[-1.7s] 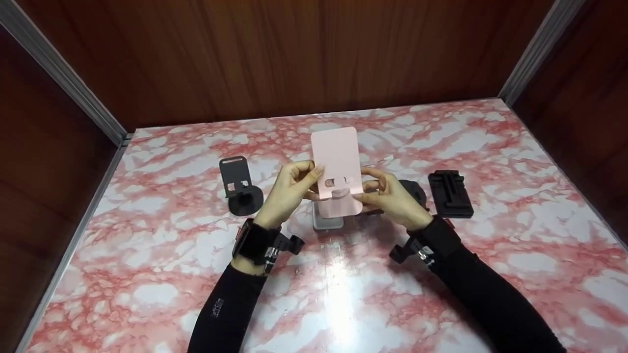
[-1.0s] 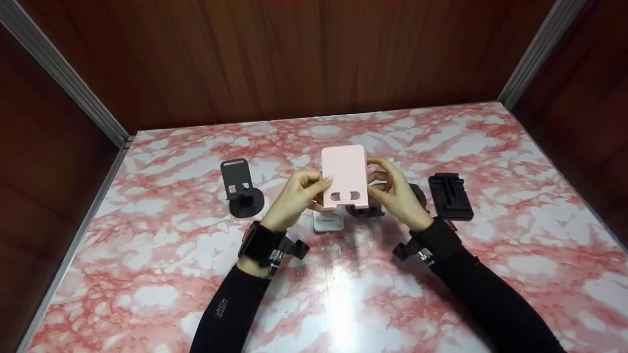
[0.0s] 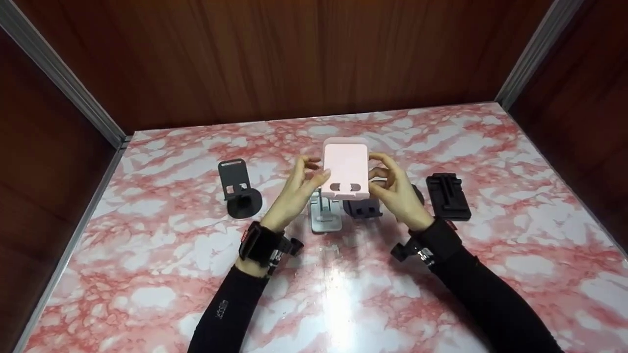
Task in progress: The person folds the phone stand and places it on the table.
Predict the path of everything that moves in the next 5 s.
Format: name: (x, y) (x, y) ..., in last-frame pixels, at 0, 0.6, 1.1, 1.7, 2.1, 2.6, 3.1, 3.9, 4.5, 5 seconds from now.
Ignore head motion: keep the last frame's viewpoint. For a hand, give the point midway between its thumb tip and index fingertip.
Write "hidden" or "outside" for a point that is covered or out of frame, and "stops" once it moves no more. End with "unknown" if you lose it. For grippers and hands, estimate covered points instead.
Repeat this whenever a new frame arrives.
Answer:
pink phone stand: (345, 170) (342, 173) (341, 172) (341, 173) (340, 174) (341, 174) (340, 175) (322, 174) (291, 194) (288, 205)
left hand: (332, 164) (335, 171) (334, 173) (336, 174) (335, 175) (334, 175) (335, 176) (315, 175) (288, 190) (285, 201)

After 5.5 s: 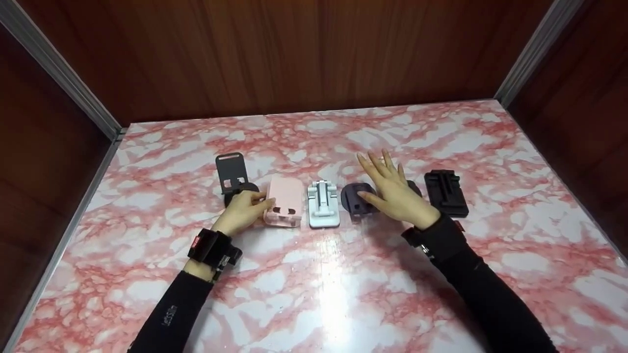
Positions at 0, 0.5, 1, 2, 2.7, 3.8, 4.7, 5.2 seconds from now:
black round-base phone stand with slotted plate: (234, 179) (234, 179) (234, 179) (234, 179) (234, 179) (231, 180) (323, 181) (330, 189)
left hand: (277, 194) (278, 191) (279, 174) (247, 172) (226, 173) (224, 172) (312, 167) (322, 173)

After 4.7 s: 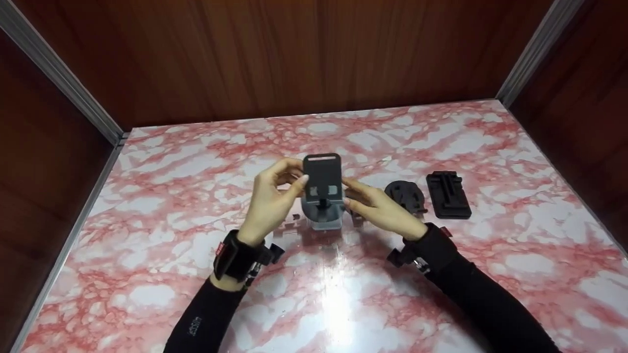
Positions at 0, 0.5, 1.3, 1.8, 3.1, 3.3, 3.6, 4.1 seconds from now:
black round-base phone stand with slotted plate: (323, 186) (330, 194) (337, 194) (338, 193) (341, 195) (339, 199) (338, 203) (341, 196)
left hand: (313, 171) (323, 176) (330, 186) (332, 184) (333, 196) (335, 198) (336, 202) (333, 187)
right hand: (345, 185) (346, 189) (351, 186) (350, 186) (363, 173) stops

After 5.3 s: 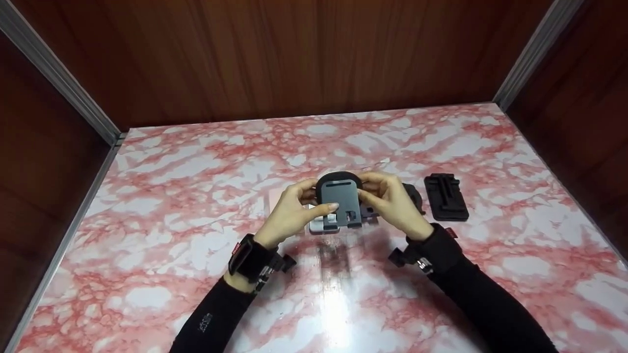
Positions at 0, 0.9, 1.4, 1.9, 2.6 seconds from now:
black round-base phone stand with slotted plate: (339, 199) (335, 198) (335, 199) (334, 200) (325, 195)
left hand: (340, 192) (335, 193) (335, 194) (335, 196) (325, 188)

